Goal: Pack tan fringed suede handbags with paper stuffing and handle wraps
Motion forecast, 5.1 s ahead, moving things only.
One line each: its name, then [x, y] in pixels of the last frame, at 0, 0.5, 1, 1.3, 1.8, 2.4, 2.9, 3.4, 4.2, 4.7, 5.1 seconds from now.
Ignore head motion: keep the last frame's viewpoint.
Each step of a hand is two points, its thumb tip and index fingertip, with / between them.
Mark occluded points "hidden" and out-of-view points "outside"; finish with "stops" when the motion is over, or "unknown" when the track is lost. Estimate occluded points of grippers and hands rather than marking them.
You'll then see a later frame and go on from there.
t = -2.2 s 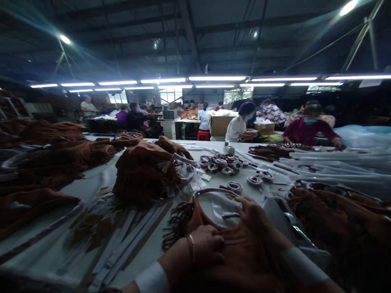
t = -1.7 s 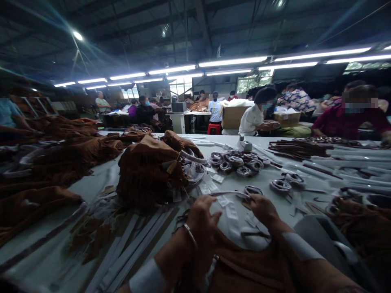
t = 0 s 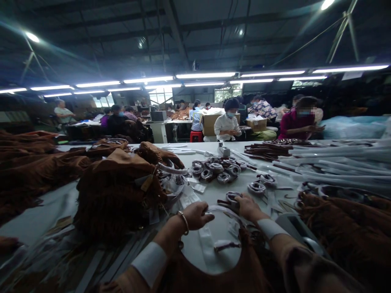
tan fringed suede handbag: [217, 278] [220, 291] outside outside outside [273, 290] [267, 268] [254, 278] outside [237, 288] [241, 292]
coiled paper-wrapped shoulder strap: [233, 198] [234, 210] [211, 228] [214, 229] [209, 235] [211, 233] [214, 227] [213, 230] [211, 233] [211, 231] [211, 229]
left hand: [212, 218]/[206, 216] [214, 212]/[206, 215] [210, 242]/[208, 233] [218, 240]/[216, 236] [226, 232]/[212, 242] [216, 234]/[207, 245] [221, 230]/[210, 244] unknown
right hand: [236, 206]/[234, 202] [240, 222]/[236, 216] [222, 239]/[219, 235] [228, 244]/[220, 217] [222, 236]/[216, 222] [282, 194]/[280, 195] [285, 197]/[289, 199] [280, 171]/[275, 171] [234, 204]/[234, 206] [243, 193]/[242, 192] [249, 176]/[247, 177]

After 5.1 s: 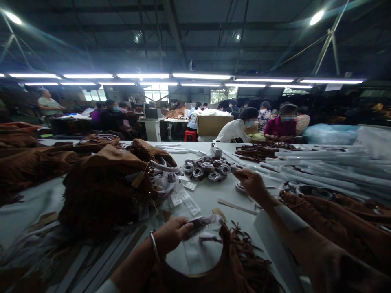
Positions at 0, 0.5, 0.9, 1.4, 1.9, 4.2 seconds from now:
tan fringed suede handbag: [220, 277] outside outside outside outside outside
coiled paper-wrapped shoulder strap: [198, 224] [195, 227] [196, 232] [193, 233] [188, 234] [198, 234]
narrow paper wrapping strip: [231, 168] [206, 244] [212, 281] [203, 246] [216, 273] [196, 234]
left hand: [197, 225]/[191, 237] [198, 220]/[194, 227] [197, 226]/[194, 222] [195, 225]/[192, 233] [194, 226]/[189, 233] [199, 244]/[191, 250]
right hand: [235, 175]/[234, 175] [205, 253]/[203, 254] [192, 233]/[194, 238] [193, 249]/[196, 252] [203, 251]/[193, 232] [195, 233]/[201, 241]

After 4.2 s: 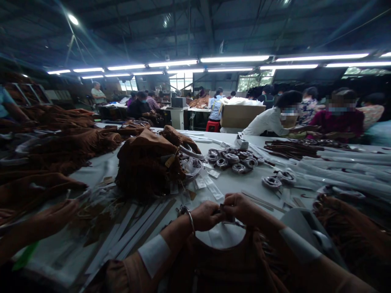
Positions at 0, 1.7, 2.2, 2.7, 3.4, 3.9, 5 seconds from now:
tan fringed suede handbag: [220, 270] outside outside [220, 281] [220, 279] [221, 279] outside
coiled paper-wrapped shoulder strap: [225, 212] [234, 211] [228, 212] [225, 217] [222, 214] [222, 211] [218, 198]
left hand: [226, 219]/[218, 222] [234, 216]/[227, 220] [227, 216]/[221, 221] [225, 218]/[221, 223] [223, 220]/[222, 218] [222, 217]/[221, 216] [218, 198]/[212, 192]
right hand: [223, 210]/[228, 218] [381, 290]/outside outside [224, 212]/[226, 218] [224, 214]/[229, 222] [222, 212]/[228, 222] [238, 225]/[234, 220]

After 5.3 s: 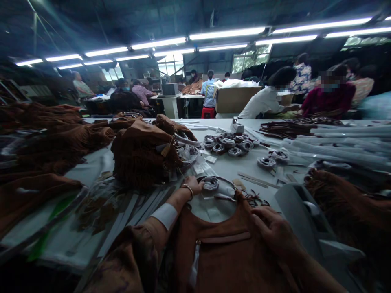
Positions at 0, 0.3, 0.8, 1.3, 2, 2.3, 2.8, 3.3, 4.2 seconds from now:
tan fringed suede handbag: [225, 254] [226, 258] [232, 266] [235, 275] [239, 256] [240, 254] [243, 260] [236, 257] [244, 250]
coiled paper-wrapped shoulder strap: [210, 184] [215, 184] [227, 187] [229, 194] [239, 196] [239, 194] [245, 192] [252, 192] [257, 191]
left hand: [205, 183]/[198, 181] [215, 188]/[210, 178] [224, 181]/[222, 172] outside/[183, 251] [201, 279]/[198, 254] [225, 284]/[225, 258] [248, 289]/[227, 266] outside/[265, 287] outside/[283, 278]
right hand: [253, 215]/[249, 212] [258, 234]/[257, 225] [270, 249]/[271, 245] [299, 288]/[292, 271] outside/[294, 285] outside/[277, 270] [278, 273]/outside [301, 265]/[296, 273] [299, 272]/[303, 271]

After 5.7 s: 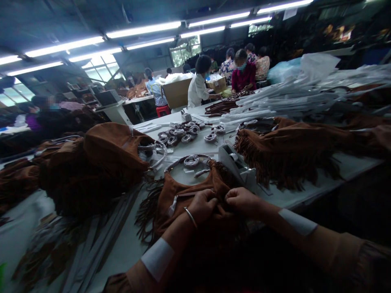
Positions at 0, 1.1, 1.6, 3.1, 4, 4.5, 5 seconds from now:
left hand: [218, 201]/[220, 201] [231, 222]/[223, 211] [230, 217]/[229, 222] [235, 199]/[226, 204] [227, 199]/[227, 202] [241, 232]/[227, 207] [242, 221]/[238, 222]

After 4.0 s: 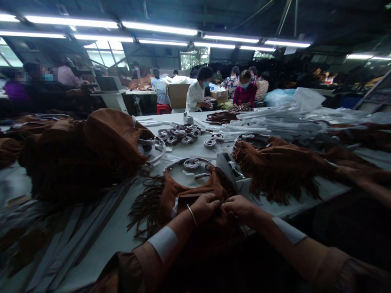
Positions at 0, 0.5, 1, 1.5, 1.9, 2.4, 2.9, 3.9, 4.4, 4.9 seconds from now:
tan fringed suede handbag: [195, 208] [195, 208] [193, 211] [194, 209] [195, 208] [192, 210] [201, 218] [186, 231] [189, 226] [194, 217]
coiled paper-wrapped shoulder strap: [191, 164] [192, 164] [193, 165] [194, 164] [194, 165] [193, 166] [189, 170] [175, 181] [180, 175] [188, 169]
left hand: [226, 203]/[224, 206] [236, 235]/[224, 211] [237, 225]/[234, 226] [236, 226]/[231, 229] [235, 227]/[233, 230] [235, 229]/[234, 226] [144, 211]/[147, 215] [161, 217]/[157, 221] [161, 215]/[158, 218] [167, 216]/[164, 225]

